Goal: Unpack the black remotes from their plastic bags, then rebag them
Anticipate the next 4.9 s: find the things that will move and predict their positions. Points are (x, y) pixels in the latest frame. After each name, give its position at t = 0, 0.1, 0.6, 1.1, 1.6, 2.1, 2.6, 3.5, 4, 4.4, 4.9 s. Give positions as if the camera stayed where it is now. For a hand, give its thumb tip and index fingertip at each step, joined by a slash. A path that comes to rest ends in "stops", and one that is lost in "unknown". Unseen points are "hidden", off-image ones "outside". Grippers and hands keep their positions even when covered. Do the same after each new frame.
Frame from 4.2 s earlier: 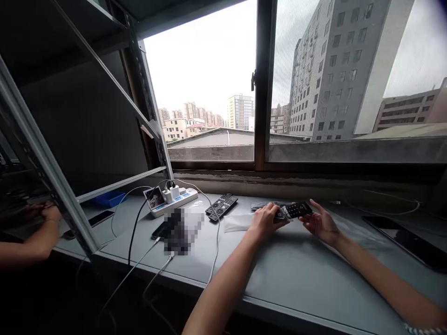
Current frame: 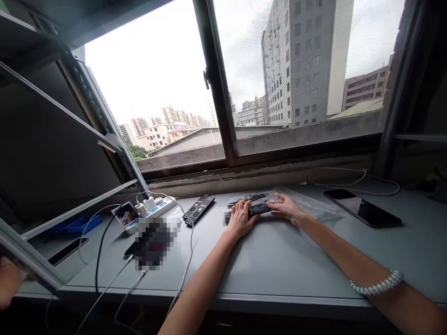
black remote control: (249, 211) (249, 211) (252, 203) (250, 208) (247, 211) (247, 213) (249, 207) (243, 209) stops
clear plastic bag: (252, 209) (251, 209) (255, 201) (253, 207) (251, 209) (252, 210) (253, 205) (246, 208) stops
black remote control: (201, 211) (201, 211) (201, 211) (201, 211) (201, 211) (201, 211) (201, 211) (211, 211) (227, 191) (261, 204) (274, 181)
clear plastic bag: hidden hidden hidden hidden hidden hidden (303, 206) (298, 203) (268, 224) (268, 224) (267, 219)
left hand: (258, 216)/(252, 202) (258, 216)/(252, 202) (251, 212)/(247, 199) (258, 213)/(256, 209) (258, 214)/(257, 210) (258, 213)/(260, 214) (268, 219)/(261, 205) (214, 213)/(211, 204) (236, 194)/(224, 181) (267, 212)/(262, 195) (275, 229)/(272, 212)
right hand: (266, 203)/(269, 196) (266, 203)/(270, 197) (274, 200)/(278, 194) (268, 202)/(272, 196) (268, 204)/(270, 203) (272, 201)/(273, 194) (293, 191)/(290, 184) (300, 194)/(298, 188) (258, 205)/(256, 197) (265, 194)/(266, 199) (276, 187)/(273, 176)

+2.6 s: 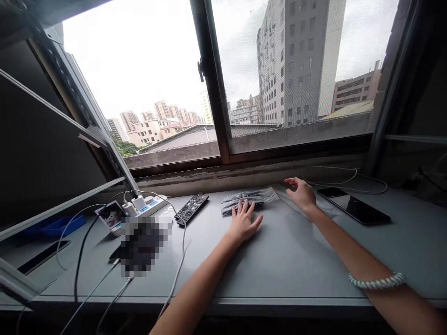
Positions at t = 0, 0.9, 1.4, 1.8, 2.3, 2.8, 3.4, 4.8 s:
black remote control: (194, 210) (205, 211) (222, 190) (258, 203) (271, 180) (259, 180) (257, 188) (279, 190)
clear plastic bag: (299, 205) (293, 203) (265, 224) (265, 224) (263, 219) (246, 215) (222, 217) (220, 219)
left hand: (264, 218)/(256, 204) (208, 212)/(205, 203) (232, 193)/(219, 180) (263, 212)/(258, 194) (270, 229)/(268, 211) (244, 214)/(249, 212) (241, 207)/(244, 203) (247, 212)/(246, 198)
right hand: (289, 190)/(285, 183) (295, 193)/(293, 187) (254, 204)/(252, 196) (261, 193)/(262, 198) (272, 186)/(269, 174) (278, 196)/(259, 194) (273, 198)/(262, 202) (291, 180)/(294, 176)

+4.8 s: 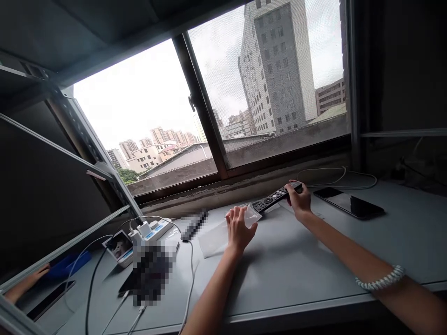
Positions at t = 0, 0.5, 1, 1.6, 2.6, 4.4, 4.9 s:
black remote control: (276, 197) (279, 202) (277, 210) (254, 224) (244, 228) (244, 218) (239, 226)
clear plastic bag: (225, 234) (227, 235) (230, 245) (224, 243) (228, 234) (239, 224) (242, 228)
left hand: (251, 223)/(247, 209) (260, 228)/(254, 216) (270, 234)/(260, 225) (259, 229)/(254, 222) (257, 233)/(251, 223) (252, 223)/(245, 212) (259, 229)/(255, 212)
right hand: (286, 186)/(288, 182) (285, 189)/(287, 184) (279, 193)/(282, 194) (256, 216)/(254, 215) (253, 228)/(251, 219) (264, 212)/(261, 203) (270, 221)/(263, 214)

